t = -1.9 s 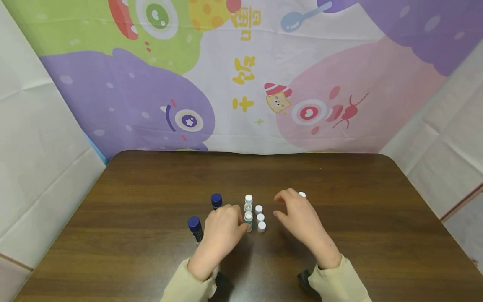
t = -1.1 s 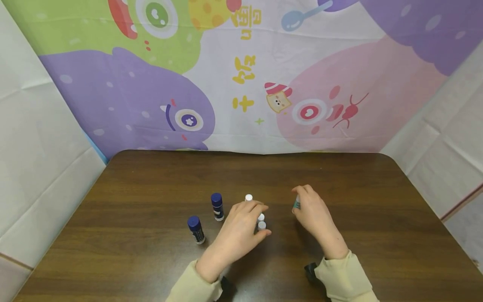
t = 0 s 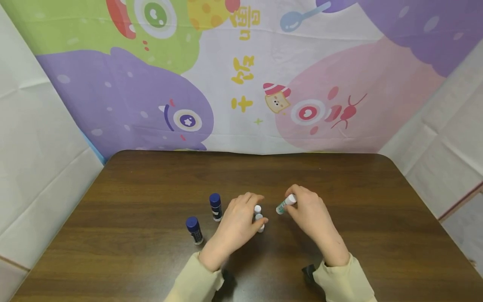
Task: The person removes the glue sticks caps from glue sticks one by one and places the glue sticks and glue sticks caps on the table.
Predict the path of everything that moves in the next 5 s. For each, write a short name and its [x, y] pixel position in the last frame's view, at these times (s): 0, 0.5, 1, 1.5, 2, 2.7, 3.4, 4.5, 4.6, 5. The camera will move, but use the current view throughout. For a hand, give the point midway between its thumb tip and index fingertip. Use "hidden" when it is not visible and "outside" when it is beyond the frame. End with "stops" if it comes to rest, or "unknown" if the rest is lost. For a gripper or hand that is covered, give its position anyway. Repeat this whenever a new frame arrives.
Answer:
green and white glue stick: [282, 207] [264, 197] [256, 193] [251, 192] [249, 188] [251, 187] [248, 220] [246, 229] stops
white glue stick cap: [291, 200] [280, 190] [272, 191] [273, 191] [276, 191] [276, 198] [268, 222] [263, 232] stops
left hand: [263, 205] [259, 192] [258, 193] [251, 191] [246, 187] [248, 187] [243, 216] [243, 225] stops
right hand: [282, 199] [269, 190] [260, 191] [262, 192] [265, 191] [263, 198] [259, 222] [258, 232] stops

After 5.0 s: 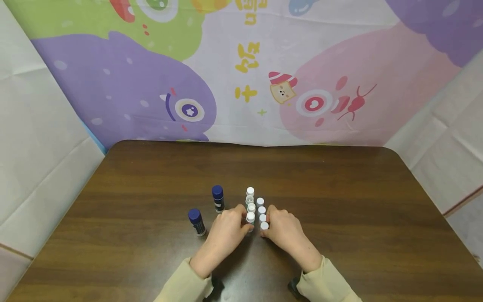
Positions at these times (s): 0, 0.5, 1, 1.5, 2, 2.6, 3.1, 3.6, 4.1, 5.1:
dark blue glue stick: [199, 227] [199, 227] [199, 227] [199, 227] [197, 226] [198, 226] [201, 226] [206, 213] [234, 200] [249, 196]
dark blue glue stick cap: [195, 215] [195, 215] [195, 215] [195, 215] [194, 216] [195, 216] [203, 216] [226, 208] [256, 199] [272, 196]
left hand: [247, 218] [243, 219] [228, 200] [204, 200] [199, 219] [204, 219] [207, 223] [214, 211] [239, 197] [252, 194]
right hand: [262, 224] [262, 225] [255, 214] [218, 211] [196, 212] [197, 212] [202, 211] [218, 207] [244, 197] [260, 195]

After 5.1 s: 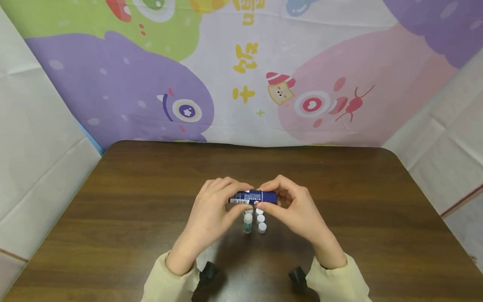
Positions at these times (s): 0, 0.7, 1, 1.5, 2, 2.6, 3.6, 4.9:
dark blue glue stick: [246, 198] [219, 180] [224, 184] [225, 183] [225, 186] [235, 211] [244, 231] [248, 231]
dark blue glue stick cap: [269, 198] [289, 191] [286, 191] [279, 194] [274, 202] [274, 212] [264, 237] [264, 236]
left hand: [249, 195] [222, 181] [224, 182] [228, 180] [229, 185] [236, 211] [242, 226] [245, 227]
right hand: [257, 196] [274, 190] [271, 190] [266, 194] [262, 204] [264, 213] [260, 233] [260, 229]

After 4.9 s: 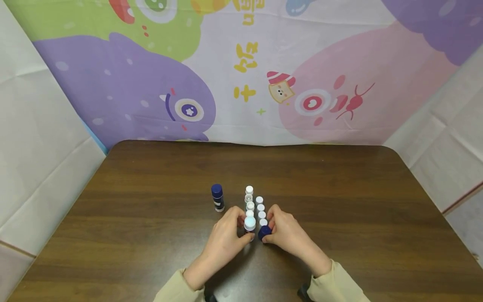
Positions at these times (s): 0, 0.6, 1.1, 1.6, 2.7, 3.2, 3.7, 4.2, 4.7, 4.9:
dark blue glue stick: [219, 203] [219, 203] [219, 203] [219, 203] [219, 202] [220, 199] [229, 197] [245, 207] [248, 207] [248, 210]
dark blue glue stick cap: [217, 190] [217, 190] [217, 190] [217, 190] [217, 191] [229, 190] [245, 194] [263, 204] [266, 207] [266, 208]
left hand: [247, 224] [247, 224] [239, 225] [211, 206] [221, 200] [221, 198] [225, 194] [239, 199] [241, 203] [242, 206]
right hand: [262, 226] [262, 227] [267, 229] [268, 208] [217, 190] [230, 188] [244, 192] [250, 203] [253, 205] [254, 206]

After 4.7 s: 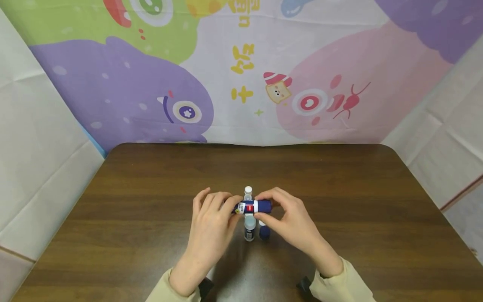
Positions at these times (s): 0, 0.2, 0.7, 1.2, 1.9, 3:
dark blue glue stick: [245, 207] [245, 210] [241, 216] [241, 228] [249, 242] [250, 240]
dark blue glue stick cap: [264, 206] [264, 208] [270, 212] [276, 230] [268, 247] [267, 242]
left hand: [239, 204] [241, 206] [238, 215] [241, 231] [247, 243] [246, 240]
right hand: [252, 205] [253, 206] [259, 211] [263, 229] [262, 246] [266, 244]

